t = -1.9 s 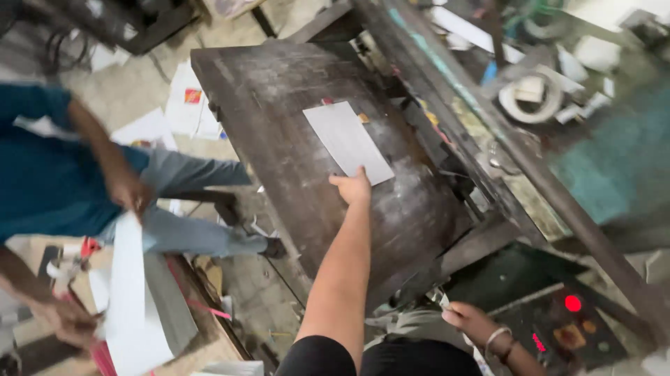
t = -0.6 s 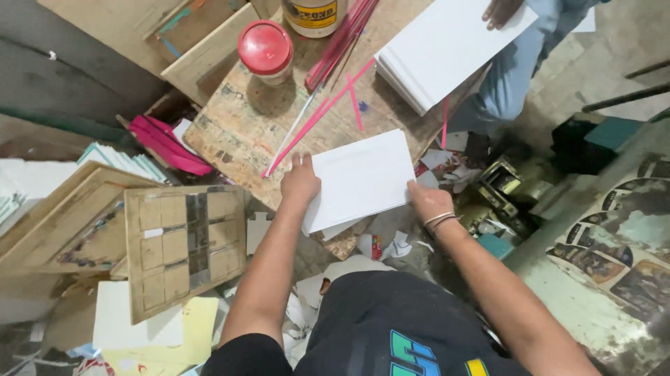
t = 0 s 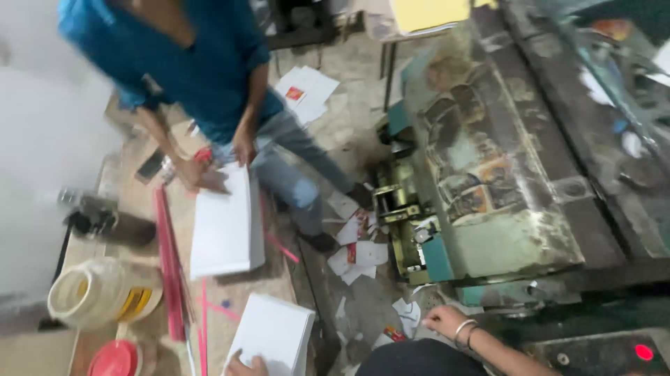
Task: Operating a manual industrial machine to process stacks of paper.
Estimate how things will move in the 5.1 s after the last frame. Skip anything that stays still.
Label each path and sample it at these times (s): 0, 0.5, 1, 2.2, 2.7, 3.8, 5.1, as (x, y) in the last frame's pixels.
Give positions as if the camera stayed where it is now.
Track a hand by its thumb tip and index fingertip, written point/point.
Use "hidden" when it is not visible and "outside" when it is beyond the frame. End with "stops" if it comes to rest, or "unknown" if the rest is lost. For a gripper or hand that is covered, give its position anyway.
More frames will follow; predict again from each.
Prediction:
white paper sheet: (429, 109) (429, 109) (390, 250) (265, 353) (249, 356) (249, 356) hidden
white paper sheet: (222, 221) (222, 221) (222, 221) hidden hidden (320, 312) (266, 342)
left hand: (262, 349)/(242, 341) (496, 176)/(471, 167) (346, 280)/(341, 273) outside (333, 276)/(312, 266) (276, 344)/(271, 334) (327, 306)/(308, 294)
right hand: (422, 321)/(427, 323) (485, 324)/(489, 331) (455, 308)/(450, 312) (313, 315)/(307, 306) (449, 318)/(457, 320) (380, 280)/(372, 276) (435, 326)/(431, 324)

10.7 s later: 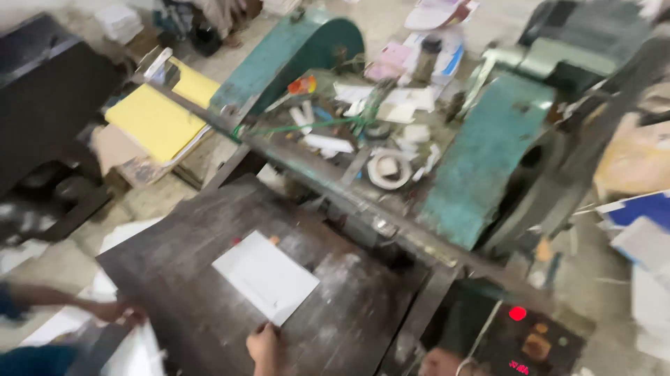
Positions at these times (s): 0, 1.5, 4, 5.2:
white paper sheet: (266, 277) outside hidden hidden
left hand: (276, 318)/(271, 321) outside outside outside
right hand: (419, 359)/(424, 367) outside outside outside

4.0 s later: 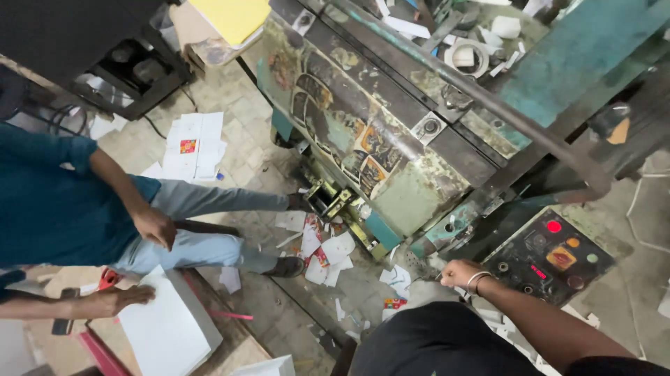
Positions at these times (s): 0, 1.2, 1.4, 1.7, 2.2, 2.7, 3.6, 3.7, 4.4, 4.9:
white paper sheet: hidden (327, 295) (294, 350) outside outside outside outside outside hidden hidden
white paper sheet: (162, 326) (162, 326) (162, 326) hidden hidden hidden (329, 215) (321, 267) outside outside
left hand: (275, 342)/(254, 345) (307, 348)/(303, 348) outside outside outside (293, 316)/(280, 312) (323, 256)/(318, 259) (304, 309)/(299, 309) outside outside
right hand: (444, 283)/(450, 283) (389, 271)/(394, 266) (337, 323)/(336, 320) outside (295, 368)/(289, 348) (406, 280)/(412, 280) (425, 257)/(438, 255) (400, 262)/(409, 258) (323, 359)/(327, 350) (423, 294)/(432, 294)

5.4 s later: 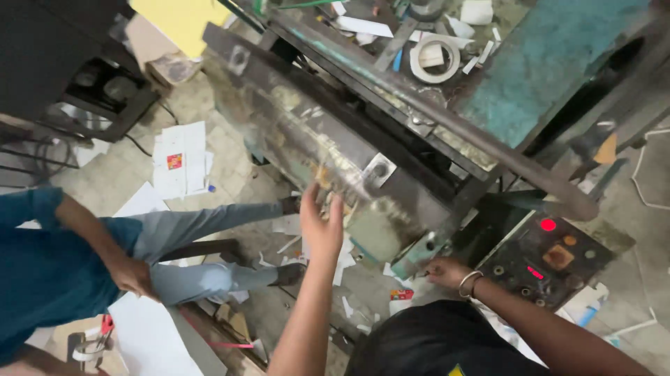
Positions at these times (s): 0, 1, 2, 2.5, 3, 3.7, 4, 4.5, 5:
white paper sheet: hidden (320, 350) outside outside outside outside hidden hidden hidden
white paper sheet: (152, 336) (152, 336) hidden hidden (311, 154) (351, 371) outside outside outside
left hand: (339, 198)/(316, 183) outside outside outside (318, 182)/(300, 197) outside outside outside (291, 353)/(275, 349)
right hand: (428, 278)/(430, 269) (359, 312)/(363, 305) outside outside/(308, 367) (432, 279)/(438, 277) (348, 342)/(350, 342) outside outside (406, 290)/(417, 287)

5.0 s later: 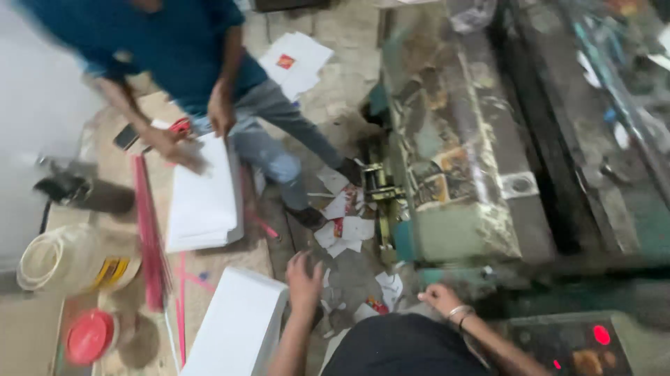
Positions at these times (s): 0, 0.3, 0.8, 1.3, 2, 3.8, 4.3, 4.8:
white paper sheet: (226, 168) (226, 168) (350, 225) (299, 303) (264, 316) hidden hidden hidden
left hand: (320, 264)/(309, 252) (471, 175)/(456, 153) (340, 223)/(337, 226) (219, 363)/(218, 355) (200, 375)/(182, 371) unknown
right hand: (418, 298)/(427, 303) (453, 302)/(456, 302) (466, 289)/(469, 291) (298, 289)/(298, 255) (288, 307)/(273, 294) (357, 329)/(354, 336) (409, 337)/(407, 334) (443, 307)/(439, 308)

